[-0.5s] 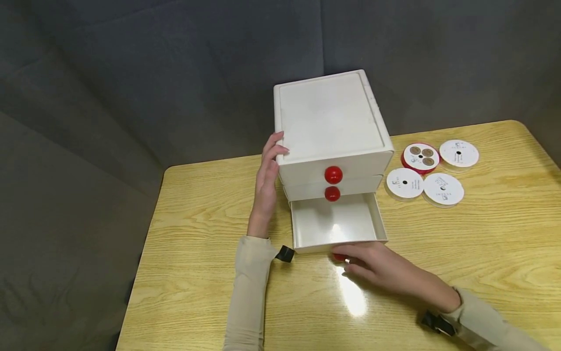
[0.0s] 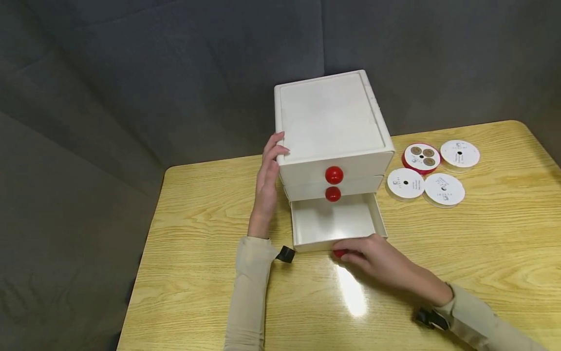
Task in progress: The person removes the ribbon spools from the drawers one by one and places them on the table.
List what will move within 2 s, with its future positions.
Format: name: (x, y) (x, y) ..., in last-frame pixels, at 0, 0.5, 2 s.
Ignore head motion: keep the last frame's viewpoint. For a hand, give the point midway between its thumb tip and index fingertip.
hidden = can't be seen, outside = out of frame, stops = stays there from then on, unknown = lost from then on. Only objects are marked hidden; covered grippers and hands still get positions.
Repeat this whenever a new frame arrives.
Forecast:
right hand: (333, 249) (333, 238) unknown

